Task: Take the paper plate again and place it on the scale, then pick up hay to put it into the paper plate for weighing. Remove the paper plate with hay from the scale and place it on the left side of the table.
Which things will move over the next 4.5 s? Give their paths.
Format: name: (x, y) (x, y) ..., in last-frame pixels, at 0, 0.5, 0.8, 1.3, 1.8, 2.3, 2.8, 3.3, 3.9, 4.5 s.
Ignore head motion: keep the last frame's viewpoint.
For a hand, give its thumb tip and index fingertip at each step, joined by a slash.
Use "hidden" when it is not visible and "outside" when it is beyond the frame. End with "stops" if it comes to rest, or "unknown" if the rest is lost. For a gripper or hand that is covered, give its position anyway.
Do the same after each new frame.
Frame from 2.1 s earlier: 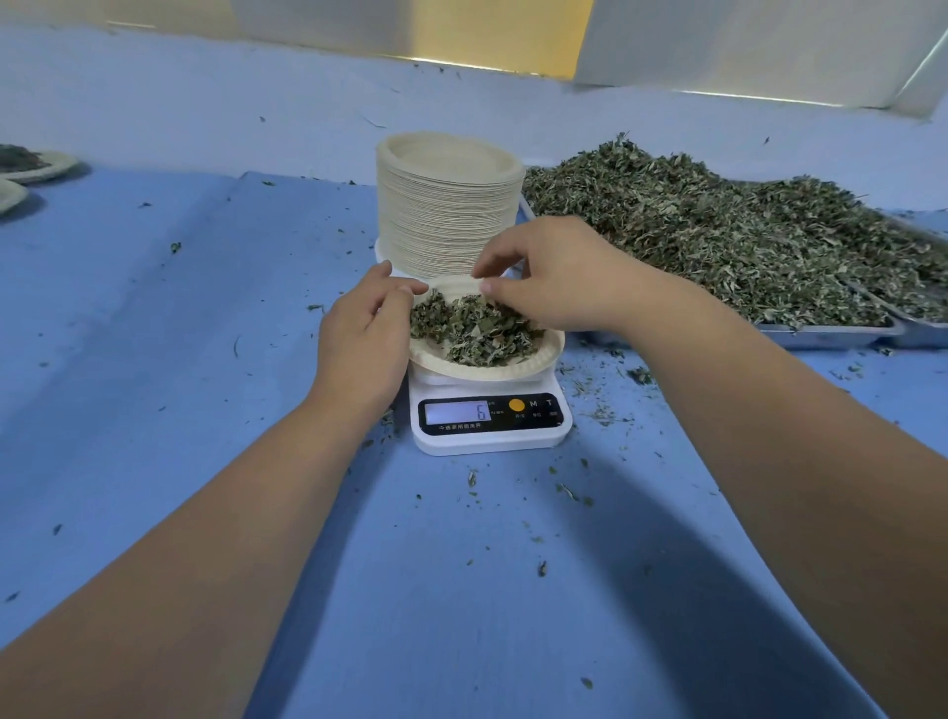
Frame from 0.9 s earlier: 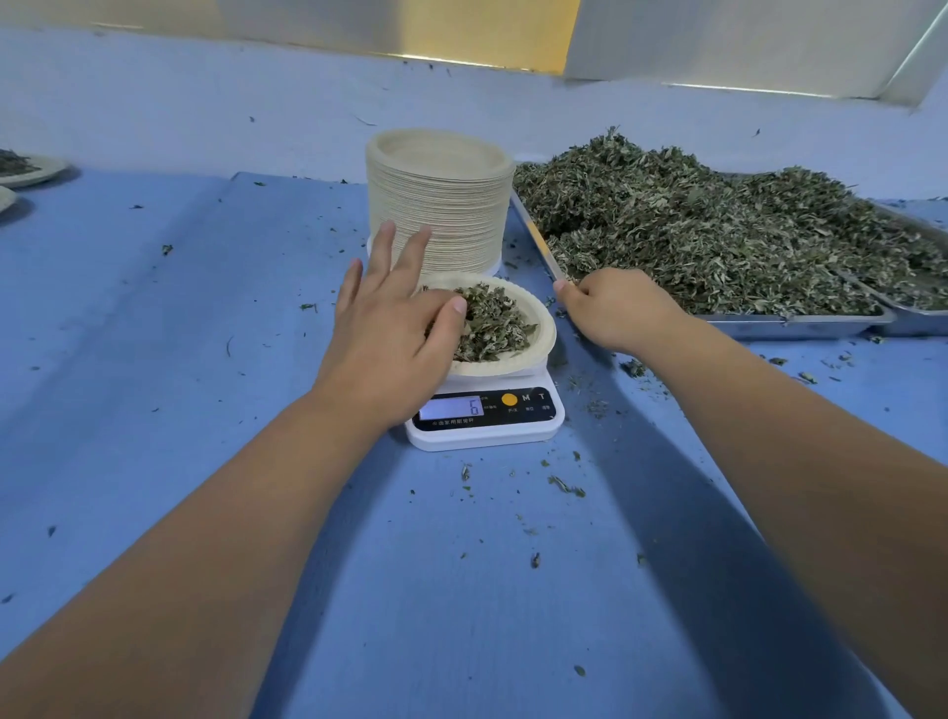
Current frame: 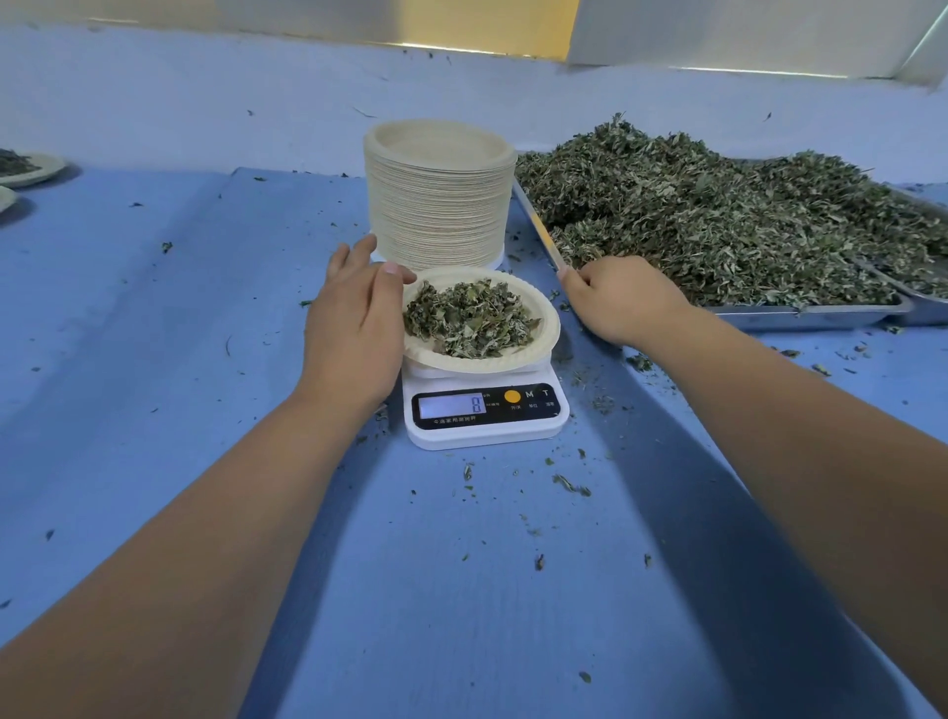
paper plate with hay: (474, 319) (474, 319) (474, 319) (424, 307) outside outside outside stops
left hand: (387, 271)/(420, 283) (386, 273)/(422, 284) (384, 268)/(390, 251) (355, 289)/(369, 287) outside outside outside (234, 225)/(245, 198) (424, 168)/(452, 172) (418, 156)/(435, 167)
right hand: (564, 266)/(599, 307) (579, 241)/(610, 285) (581, 248)/(583, 269) (484, 265)/(495, 295) outside/(27, 398) outside outside (270, 256)/(278, 206) (543, 266)/(560, 256) (538, 267)/(559, 257)

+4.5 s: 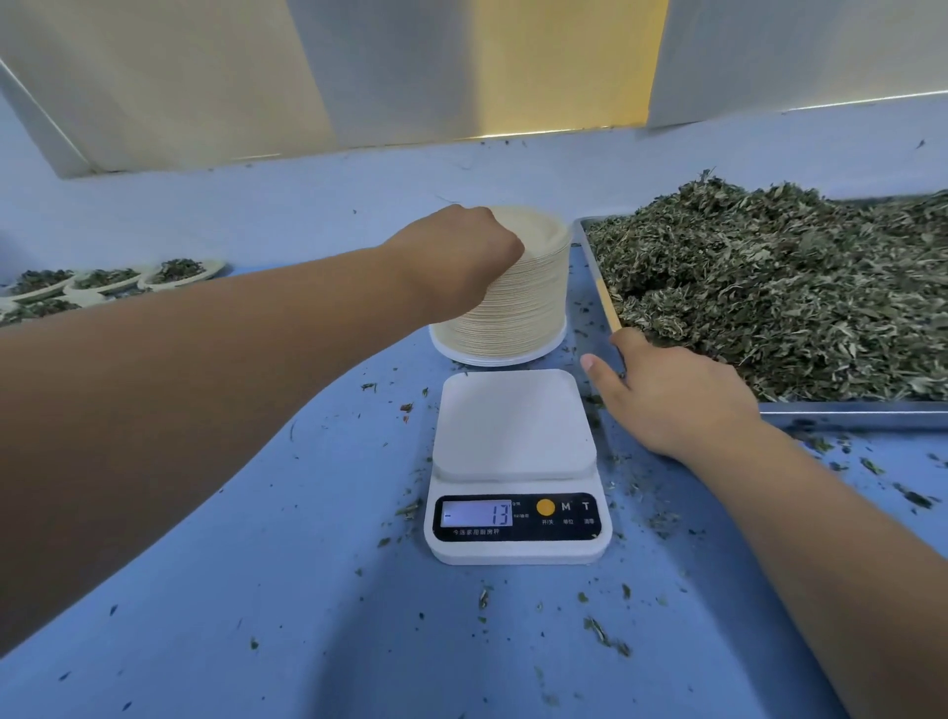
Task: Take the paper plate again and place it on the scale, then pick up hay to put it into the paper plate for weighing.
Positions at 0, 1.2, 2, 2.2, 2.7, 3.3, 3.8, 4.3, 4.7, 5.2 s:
paper plate: (521, 231) (507, 232) (514, 399) (501, 400) (513, 412) stops
left hand: (458, 253)/(478, 260) (413, 258)/(444, 247) (432, 400)/(443, 384) (437, 399)/(437, 363) (433, 418)/(423, 345) (393, 383)/(412, 363) (415, 364)/(418, 385) (406, 366)/(428, 391) (408, 365)/(420, 384) (389, 365)/(402, 359)
right hand: (589, 353)/(620, 338) (597, 348)/(631, 339) (583, 390)/(600, 336) (611, 394)/(586, 365) (633, 385)/(600, 353) (619, 384)/(652, 393) (628, 371)/(647, 380) (584, 297)/(615, 311) (587, 301)/(637, 330) (633, 324)/(679, 351)

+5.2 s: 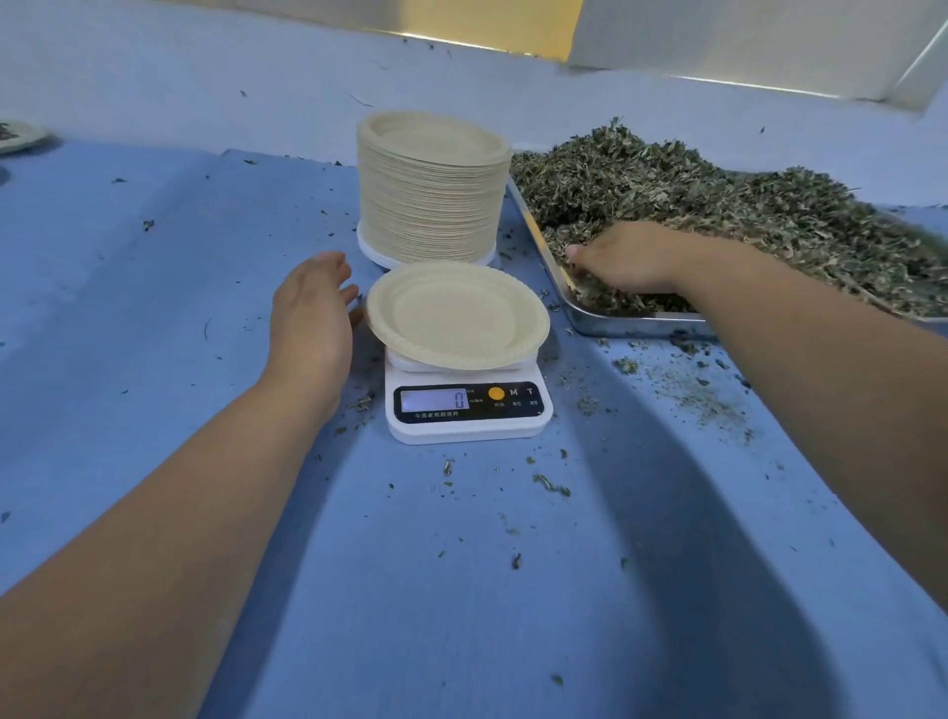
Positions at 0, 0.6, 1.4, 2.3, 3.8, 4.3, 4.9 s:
handful of hay: hidden hidden (587, 296) (623, 244) (464, 317) stops
left hand: (333, 260)/(348, 254) (332, 261)/(346, 252) (339, 268)/(363, 261) (337, 273)/(363, 260) (363, 272)/(390, 272) (364, 270)/(394, 271) (343, 273)/(369, 269)
right hand: (564, 243)/(594, 274) (579, 259)/(613, 287) (544, 263)/(573, 321) (614, 211)/(632, 255) (567, 282)/(593, 324) (568, 285)/(596, 320) (542, 223)/(558, 238)

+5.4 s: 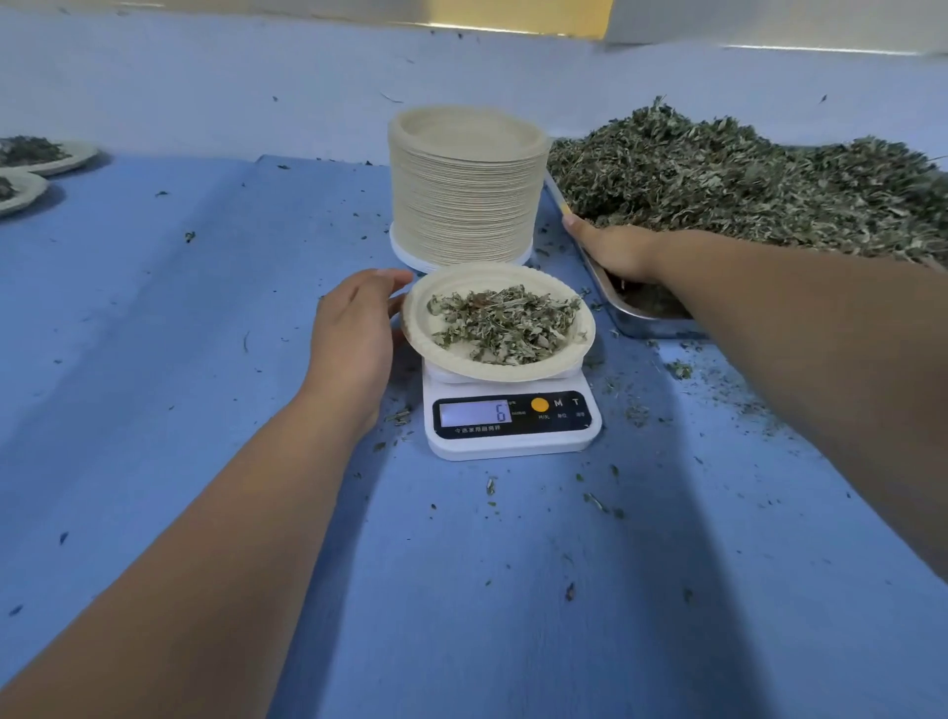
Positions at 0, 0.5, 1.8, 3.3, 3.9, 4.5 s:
pinch of hay: hidden (634, 281) (520, 215) (487, 297) (487, 297) hidden
left hand: (384, 283)/(410, 274) (386, 283)/(411, 280) (381, 285)/(410, 278) (382, 280)/(405, 268) (391, 281)/(414, 273) (401, 288)/(432, 275)
right hand: (559, 213)/(603, 261) (603, 242)/(618, 297) (496, 172)/(547, 231) (610, 275)/(652, 322) (641, 272)/(619, 266) (545, 315)/(536, 312)

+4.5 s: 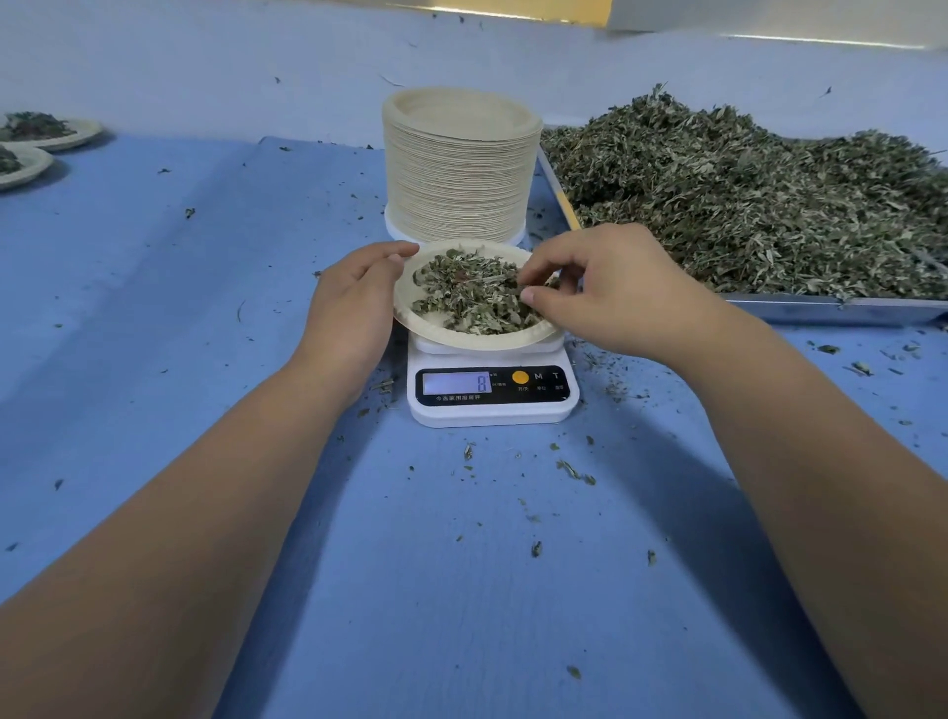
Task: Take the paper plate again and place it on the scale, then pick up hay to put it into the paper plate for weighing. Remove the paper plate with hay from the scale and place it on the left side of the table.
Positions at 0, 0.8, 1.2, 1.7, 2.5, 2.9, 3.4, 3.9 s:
paper plate: (478, 295) (478, 295) (478, 295) (478, 295) (487, 294) (423, 250) outside outside
handful of hay: (476, 295) (476, 295) (476, 295) (476, 295) (485, 295) (412, 248) outside outside
small clump of hay: (514, 292) (492, 269) (506, 222) (531, 199) hidden hidden hidden hidden
left hand: (389, 261)/(420, 250) (397, 261)/(424, 246) (397, 261)/(418, 242) (397, 258)/(403, 229) (401, 258)/(404, 235) (330, 215)/(333, 228) outside outside
right hand: (528, 290)/(520, 287) (507, 254)/(499, 250) (529, 215)/(521, 203) (558, 199)/(550, 184) (564, 254)/(564, 275) (515, 221)/(506, 210) outside outside

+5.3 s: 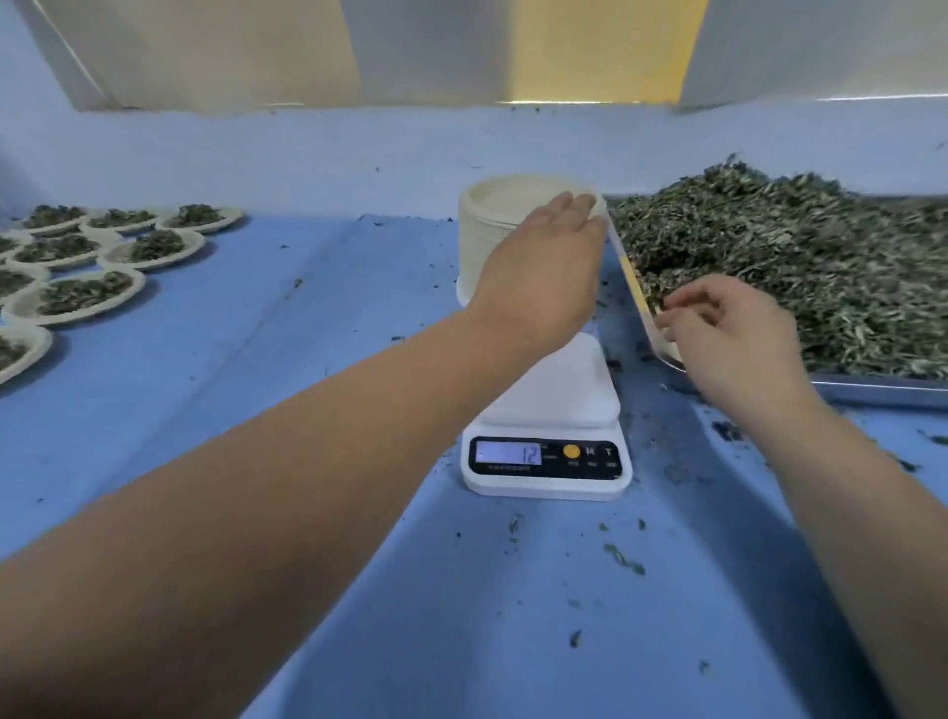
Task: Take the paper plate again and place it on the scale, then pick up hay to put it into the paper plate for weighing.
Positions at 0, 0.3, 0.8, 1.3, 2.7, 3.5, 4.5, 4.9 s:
paper plate: (518, 197) (554, 192) (545, 190) (555, 190) (560, 193) (560, 233) (541, 373) (541, 375)
left hand: (570, 252)/(594, 201) (517, 227)/(535, 232) (497, 239)/(538, 215) (511, 212)/(547, 192) (496, 210)/(514, 201) (468, 272)/(493, 256) (421, 337)/(444, 340) (430, 341)/(428, 364)
right hand: (677, 308)/(665, 306) (669, 330)/(691, 375) (666, 328)/(687, 376) (665, 328)/(689, 376) (665, 329)/(688, 376) (662, 331)/(682, 283) (665, 374)/(604, 328) (666, 332)/(657, 332)

